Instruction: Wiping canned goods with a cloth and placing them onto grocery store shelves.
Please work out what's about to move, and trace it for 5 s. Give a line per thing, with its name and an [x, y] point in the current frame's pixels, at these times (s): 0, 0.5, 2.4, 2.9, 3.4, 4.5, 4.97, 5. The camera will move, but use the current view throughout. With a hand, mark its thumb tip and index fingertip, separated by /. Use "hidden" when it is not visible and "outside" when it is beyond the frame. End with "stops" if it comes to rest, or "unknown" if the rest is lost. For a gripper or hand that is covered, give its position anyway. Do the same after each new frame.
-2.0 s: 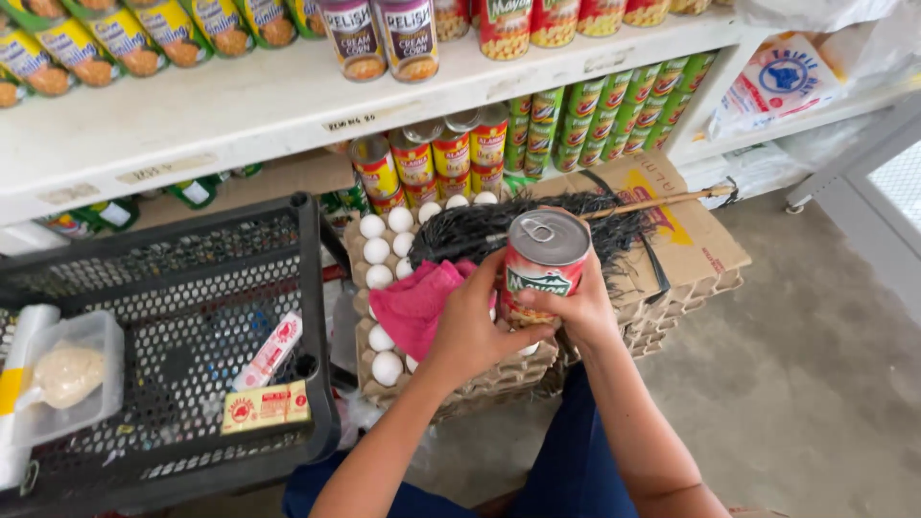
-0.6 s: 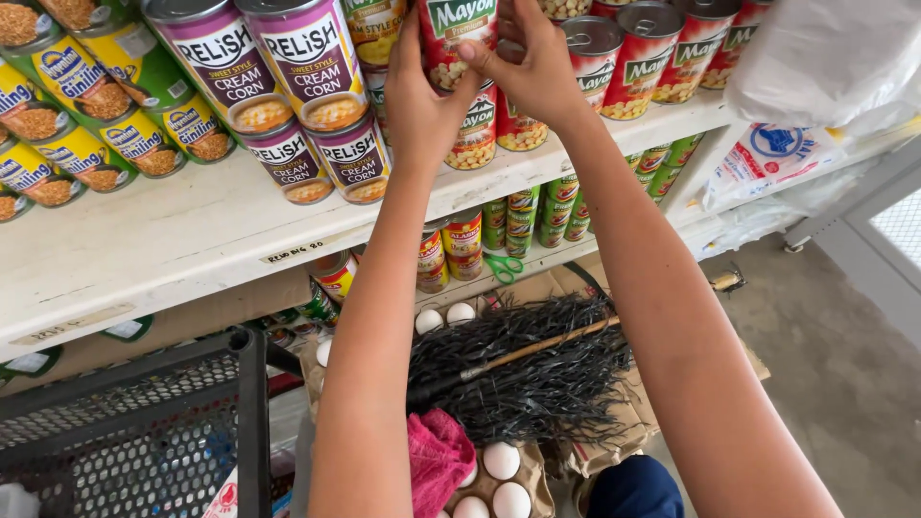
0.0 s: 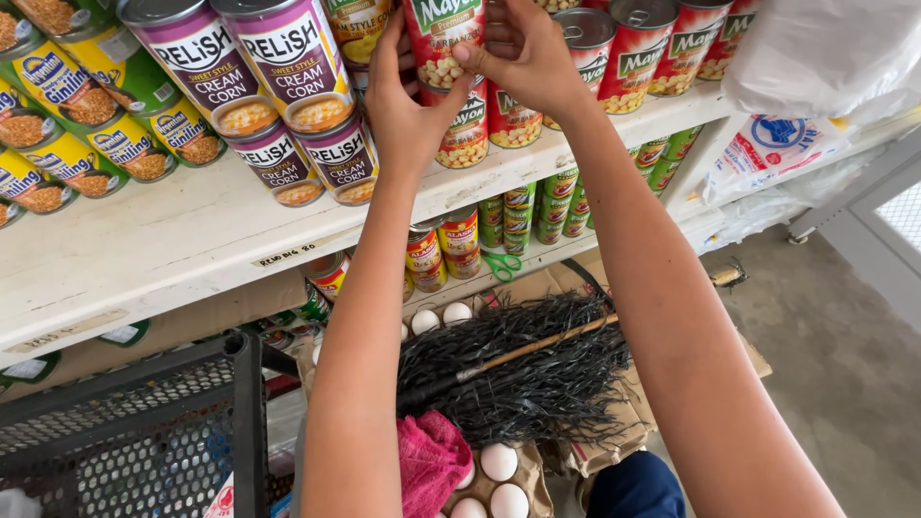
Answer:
red Mayon can: [446, 36] [442, 37] hidden hidden hidden [238, 206] stops
red Mayon can: hidden hidden outside outside outside [483, 445] [473, 479] [474, 477]
pink cloth: [430, 460] [430, 460] hidden hidden hidden outside [450, 514] [454, 516]
right hand: [459, 52]/[470, 1] [456, 53]/[469, 0] outside outside outside [517, 453]/[479, 425] [474, 509]/[472, 453] [473, 507]/[475, 451]

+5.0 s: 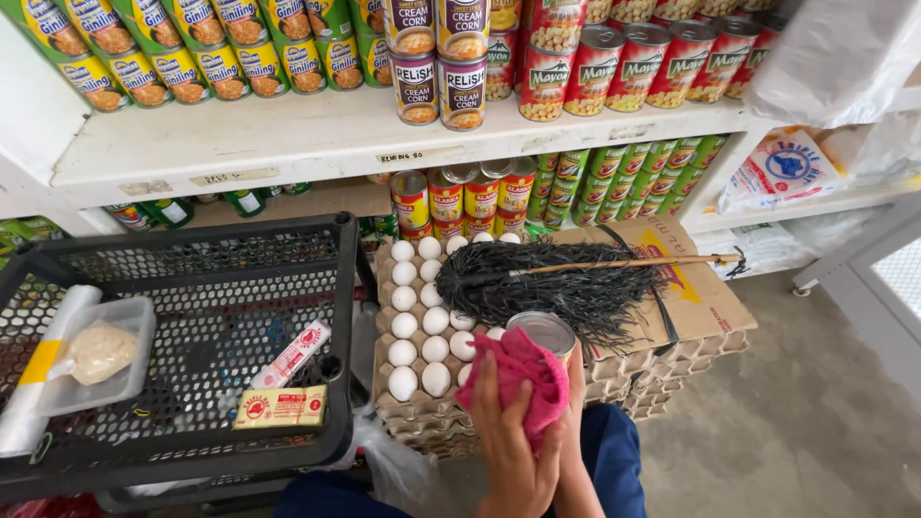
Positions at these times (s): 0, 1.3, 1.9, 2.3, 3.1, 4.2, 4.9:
red Mayon can: [543, 345] [505, 387] [525, 395] [541, 373] [479, 379] [541, 364] [473, 401]
pink cloth: [518, 380] [459, 377] [486, 381] [510, 394] [440, 389] [508, 409] [447, 377]
left hand: [545, 409]/[504, 367] [468, 391]/[459, 355] [475, 383]/[476, 350] [528, 423]/[508, 375] [438, 403]/[422, 363] [560, 435]/[549, 404] [464, 386]/[460, 336]
right hand: [542, 361]/[543, 332] [519, 376]/[523, 339] [554, 389]/[538, 359] [544, 383]/[552, 357] [457, 407]/[496, 343] [581, 380]/[514, 372] [486, 393]/[495, 353]

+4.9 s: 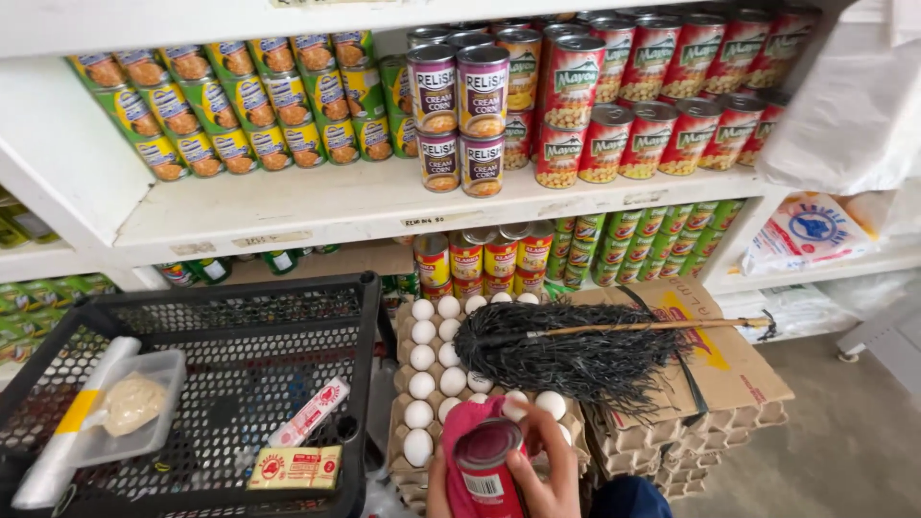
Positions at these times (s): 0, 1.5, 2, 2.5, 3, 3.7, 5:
red Mayon can: [492, 470] [545, 431] [529, 486] [518, 434] [514, 469] [532, 468] [558, 434]
pink cloth: [466, 443] [525, 472] [490, 449] [487, 452] [487, 403] [494, 421] [490, 487]
left hand: [483, 454]/[480, 401] [547, 510]/[514, 455] [460, 447]/[481, 408] [486, 467]/[467, 425] [463, 412]/[478, 382] [480, 436]/[492, 406] [521, 498]/[507, 480]
right hand: [506, 462]/[516, 418] [572, 436]/[563, 411] [567, 461]/[540, 434] [536, 451]/[545, 415] [518, 476]/[542, 424] [579, 450]/[550, 419] [591, 424]/[544, 400]

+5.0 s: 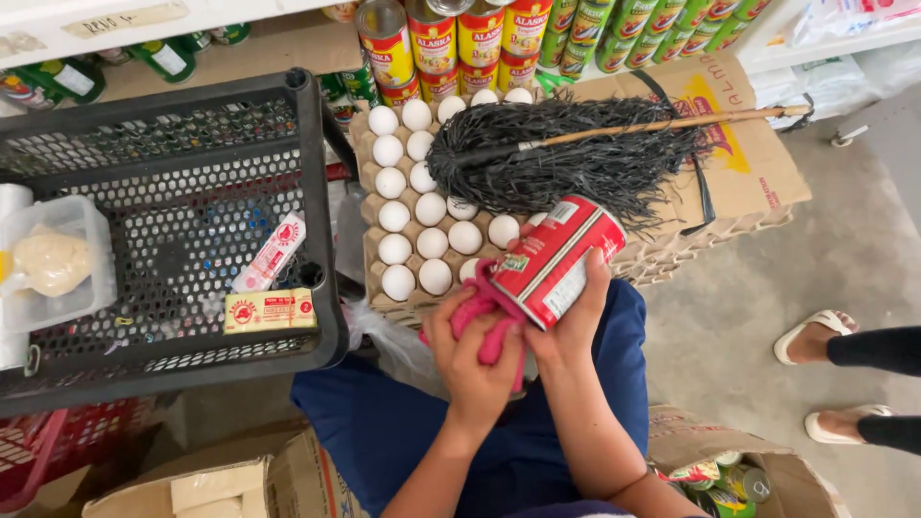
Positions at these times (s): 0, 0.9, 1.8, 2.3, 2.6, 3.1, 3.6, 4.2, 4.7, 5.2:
red Mayon can: [558, 262] [505, 296] [501, 314] [505, 314] [524, 312] [505, 307] [530, 278] [539, 301] [519, 316] [464, 324]
pink cloth: [484, 319] [426, 321] [408, 291] [391, 300] [441, 307] [402, 319] [477, 335] [466, 293] [483, 338] [377, 277]
left hand: [517, 326]/[502, 312] [440, 340]/[400, 301] [467, 319]/[467, 294] [461, 328]/[463, 302] [493, 351]/[495, 327] [469, 310]/[465, 286] [545, 358]/[531, 324] [441, 277]/[460, 254] [462, 330]/[493, 301] [381, 323]/[406, 268]
right hand: [599, 251]/[542, 224] [473, 321]/[514, 260] [485, 332]/[500, 274] [485, 335]/[502, 271] [487, 337]/[510, 271] [490, 339]/[506, 268] [571, 281]/[494, 276] [611, 270]/[517, 246] [514, 382]/[526, 267] [483, 408]/[485, 267]

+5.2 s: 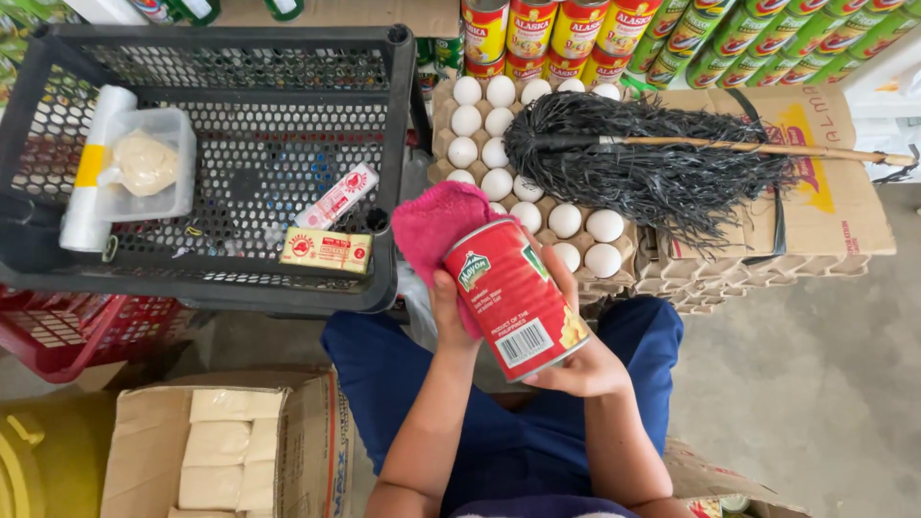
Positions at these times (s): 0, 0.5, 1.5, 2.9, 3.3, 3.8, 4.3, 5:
red Mayon can: [515, 299] [528, 307] [559, 300] [506, 307] [557, 266] [548, 302] [614, 290] [775, 142]
pink cloth: [437, 237] [470, 238] [526, 276] [478, 273] [523, 280] [511, 246] [509, 216] [596, 232]
left hand: [434, 281]/[465, 236] [447, 273]/[480, 236] [532, 263]/[542, 224] [465, 257]/[497, 247] [532, 280]/[509, 231] [509, 228]/[511, 202] [549, 207]/[531, 154] [725, 210]/[869, 21]
right hand: [522, 381]/[550, 247] [512, 364]/[562, 266] [521, 326]/[592, 299] [489, 372]/[547, 243] [563, 272]/[572, 243] [597, 280]/[554, 260] [678, 254]/[594, 239] [841, 97]/[762, 83]

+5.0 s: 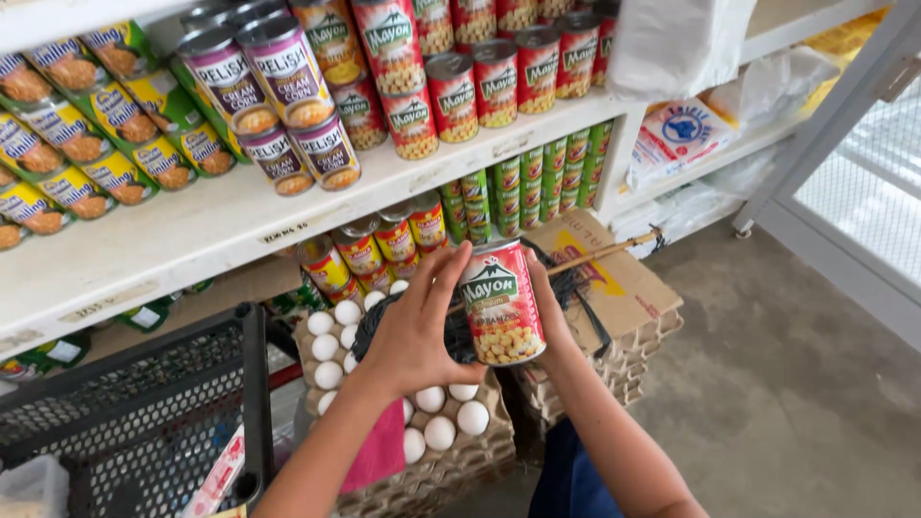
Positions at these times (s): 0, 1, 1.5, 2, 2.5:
red Mayon can: [501, 302] outside outside outside outside
left hand: [483, 369]/[468, 243] [554, 26]/outside [603, 15]/outside [604, 12]/outside outside
right hand: [534, 251]/[490, 258] [583, 13]/outside [632, 18]/outside [630, 23]/[639, 10] [626, 28]/[637, 15]

